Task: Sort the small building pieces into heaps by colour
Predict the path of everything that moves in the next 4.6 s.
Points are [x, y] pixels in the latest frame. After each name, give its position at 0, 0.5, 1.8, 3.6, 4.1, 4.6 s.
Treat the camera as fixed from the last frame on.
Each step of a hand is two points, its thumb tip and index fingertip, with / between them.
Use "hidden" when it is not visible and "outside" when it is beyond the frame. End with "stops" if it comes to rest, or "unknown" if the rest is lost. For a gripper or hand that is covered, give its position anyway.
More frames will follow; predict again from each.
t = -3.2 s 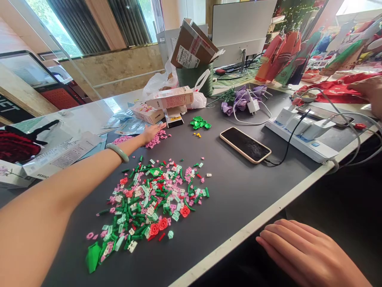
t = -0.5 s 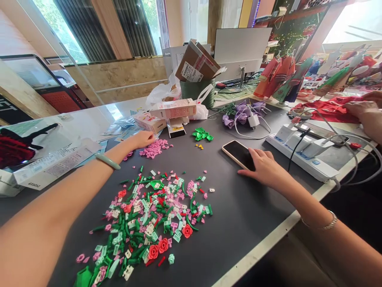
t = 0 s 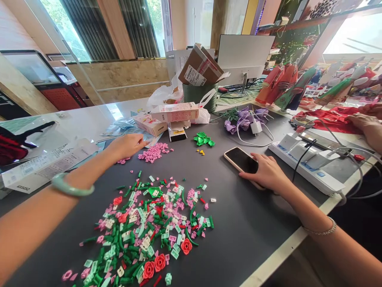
left hand: [148, 141]/[140, 147] [111, 190]/[109, 185] [108, 204]/[116, 186] unknown
right hand: [240, 172]/[250, 155] [248, 149]/[253, 140] [262, 151]/[260, 151] [260, 156]/[253, 157] [267, 152]/[264, 150] [268, 151]/[266, 149]

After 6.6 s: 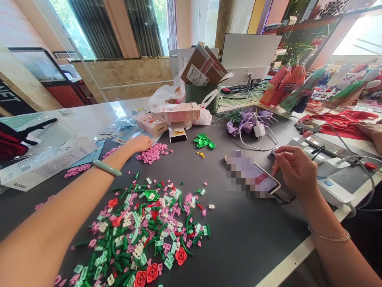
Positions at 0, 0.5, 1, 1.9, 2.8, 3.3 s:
right hand: [274, 156]/[275, 154] [272, 156]/[272, 155] [272, 157]/[272, 156] [272, 158]/[272, 158] [234, 176]/[232, 176] [197, 186]/[196, 188]

